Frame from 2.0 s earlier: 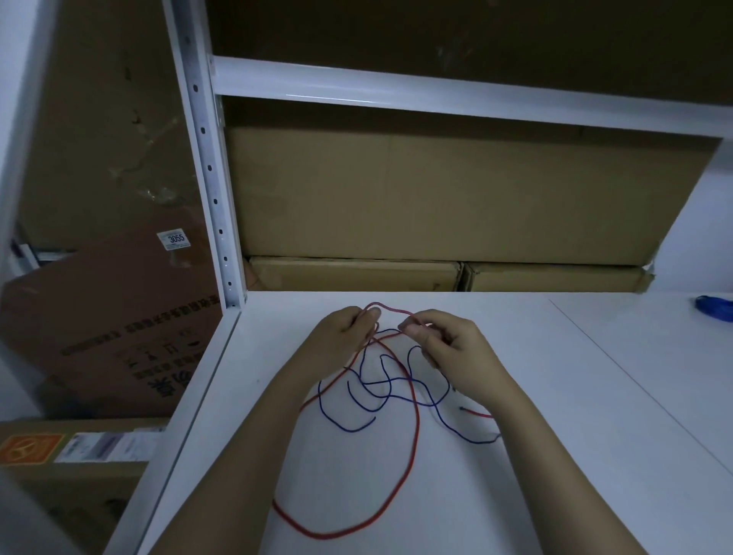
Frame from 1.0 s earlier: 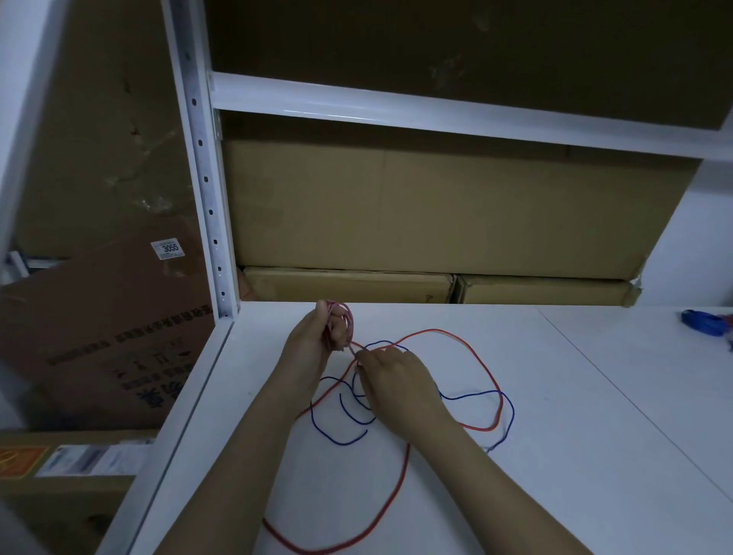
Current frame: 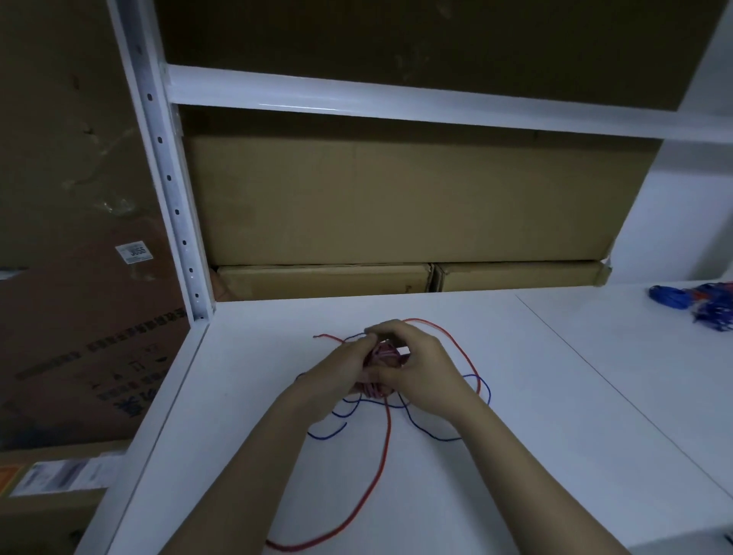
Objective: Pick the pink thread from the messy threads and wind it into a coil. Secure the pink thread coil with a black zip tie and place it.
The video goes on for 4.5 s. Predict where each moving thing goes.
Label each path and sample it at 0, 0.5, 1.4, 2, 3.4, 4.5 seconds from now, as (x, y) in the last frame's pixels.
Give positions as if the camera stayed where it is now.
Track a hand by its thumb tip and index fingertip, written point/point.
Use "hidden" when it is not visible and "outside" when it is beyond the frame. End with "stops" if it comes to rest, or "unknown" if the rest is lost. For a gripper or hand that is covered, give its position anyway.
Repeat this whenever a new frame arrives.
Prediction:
pink thread: (380, 368) (507, 387) outside outside outside outside
left hand: (374, 335)/(401, 355) (482, 346)/(499, 368) outside outside outside outside
right hand: (357, 373)/(361, 336) (491, 374)/(505, 365) outside outside outside outside

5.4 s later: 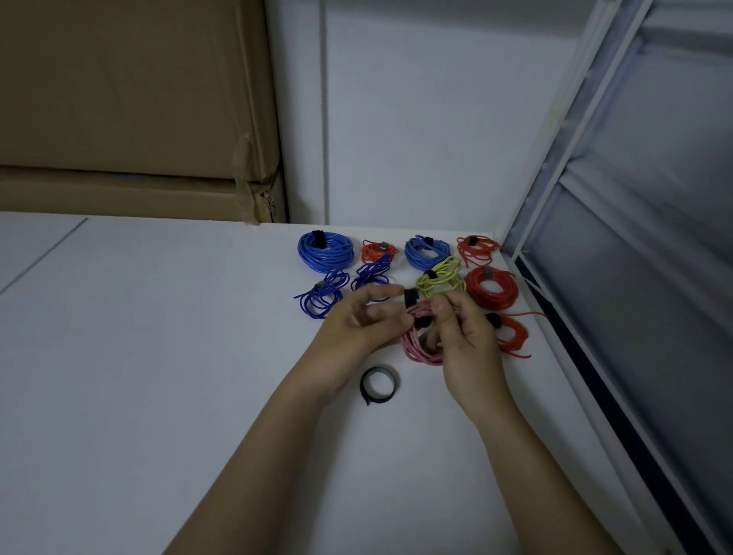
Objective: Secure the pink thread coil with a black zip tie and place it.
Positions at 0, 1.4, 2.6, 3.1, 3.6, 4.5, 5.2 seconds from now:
pink thread: (425, 335) (412, 342) (410, 355) (397, 353) (419, 345) (414, 345) (443, 359)
black strap tie: (416, 307) (418, 310) (424, 315) (396, 319) (416, 316) (410, 316) (446, 321)
left hand: (408, 319)/(409, 293) (411, 318)/(424, 292) (413, 320)/(410, 324) (392, 309)/(402, 314) (409, 327)/(411, 308) (411, 331)/(407, 285) (438, 324)/(432, 301)
right hand: (437, 297)/(424, 307) (414, 323)/(418, 301) (431, 319)/(421, 313) (413, 326)/(402, 309) (428, 315)/(418, 296) (423, 318)/(415, 305) (459, 343)/(453, 313)

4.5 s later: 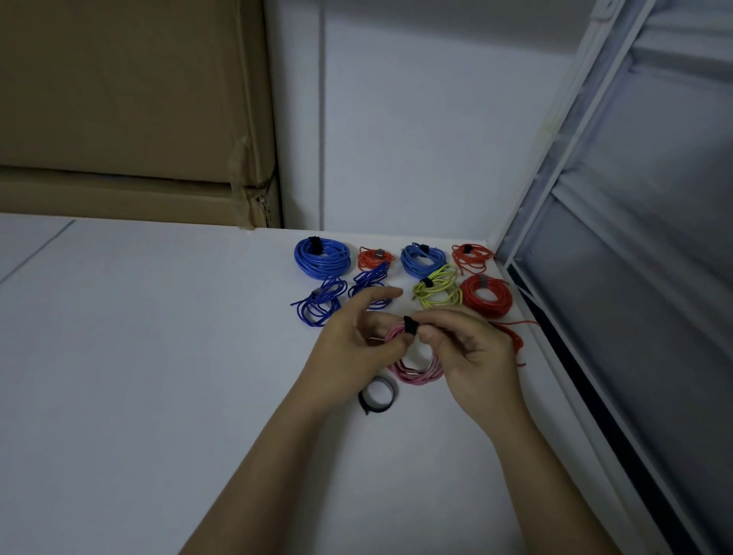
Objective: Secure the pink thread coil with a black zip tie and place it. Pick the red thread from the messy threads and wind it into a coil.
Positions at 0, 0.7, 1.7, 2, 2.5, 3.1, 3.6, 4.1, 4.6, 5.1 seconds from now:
pink thread: (415, 355) (444, 369) (513, 408) (529, 428) hidden hidden hidden hidden hidden hidden
black strap tie: (411, 326) (446, 331) (521, 398) (522, 405) hidden hidden hidden hidden hidden hidden
left hand: (410, 340)/(406, 294) (436, 334)/(432, 311) (400, 345)/(394, 335) (158, 366)/(152, 331) outside outside outside outside unknown
right hand: (422, 327)/(414, 314) (457, 352)/(451, 322) (466, 388)/(498, 352) (296, 359)/(296, 325) outside outside outside outside outside outside

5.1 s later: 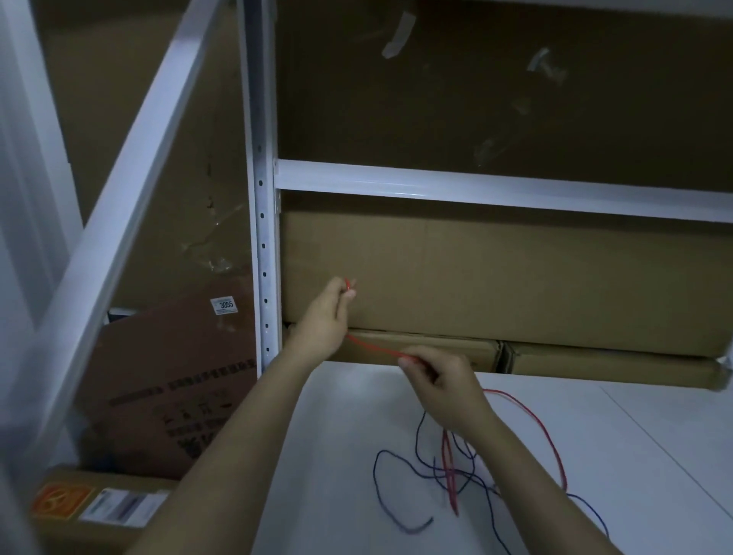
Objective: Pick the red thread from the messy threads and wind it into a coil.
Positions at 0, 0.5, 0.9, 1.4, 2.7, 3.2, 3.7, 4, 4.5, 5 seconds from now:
red thread: (447, 435) (382, 329) (413, 459) (516, 415) (431, 460) (433, 408) (436, 426) (410, 345) (373, 424) (415, 419)
dark blue thread: (447, 475) (447, 475) (447, 475) (447, 475) (445, 468) (445, 408) (482, 468) stops
left hand: (350, 288)/(348, 302) (371, 326)/(373, 355) (344, 308)/(357, 316) (394, 386)/(387, 409) (344, 351)/(348, 363) (338, 340)/(342, 359) (354, 334)/(358, 360) (372, 332)/(377, 370) (342, 336)/(353, 337) (395, 407)/(390, 448)
right hand: (401, 359)/(396, 374) (394, 315)/(388, 308) (378, 392)/(364, 398) (403, 406)/(397, 413) (452, 449)/(451, 454) (464, 406)/(460, 390) (440, 384)/(430, 367) (426, 358)/(410, 359) (384, 450)/(375, 448) (429, 420)/(423, 425)

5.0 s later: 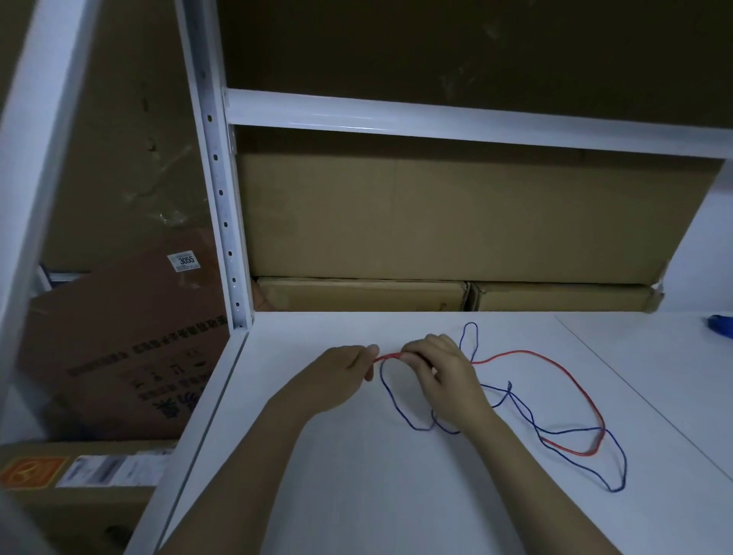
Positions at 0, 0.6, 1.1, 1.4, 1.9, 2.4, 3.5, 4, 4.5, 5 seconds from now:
red thread: (392, 356) (357, 353) (386, 351) (373, 349) (345, 303) (343, 305) (337, 300) (350, 336) (361, 318) (363, 331)
left hand: (373, 344)/(371, 381) (329, 293)/(344, 304) (385, 349)/(354, 372) (365, 336)/(337, 363) (327, 278)/(327, 311) (335, 277)/(350, 288) (332, 280)/(350, 289) (369, 334)/(351, 351) (350, 290)/(370, 309) (387, 336)/(375, 344)
right hand: (406, 353)/(400, 357) (375, 371)/(368, 371) (399, 347)/(393, 348) (411, 354)/(406, 360) (398, 326)/(388, 324) (371, 364)/(377, 363) (384, 341)/(374, 343) (397, 354)/(389, 355) (388, 338)/(375, 346) (397, 364)/(400, 372)

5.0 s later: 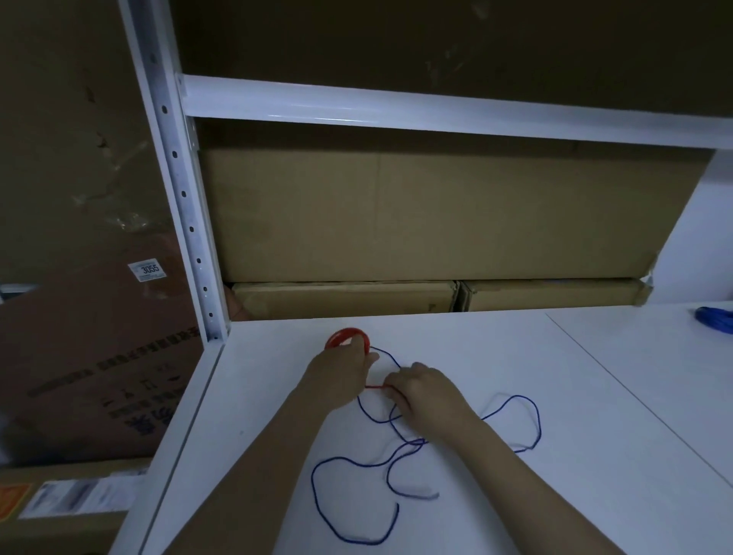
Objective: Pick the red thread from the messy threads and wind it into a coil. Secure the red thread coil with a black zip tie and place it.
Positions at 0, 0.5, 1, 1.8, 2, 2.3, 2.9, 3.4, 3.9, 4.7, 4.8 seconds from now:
red thread: (348, 344) (366, 366) (361, 362) (667, 435) outside outside outside outside outside outside outside
left hand: (374, 349)/(361, 358) (365, 309)/(365, 371) (367, 306)/(358, 367) (659, 396)/(652, 419) outside outside outside outside outside outside outside
right hand: (386, 381)/(389, 387) (378, 343)/(372, 343) (376, 348)/(360, 332) (689, 418)/(655, 413) outside outside outside outside outside outside outside

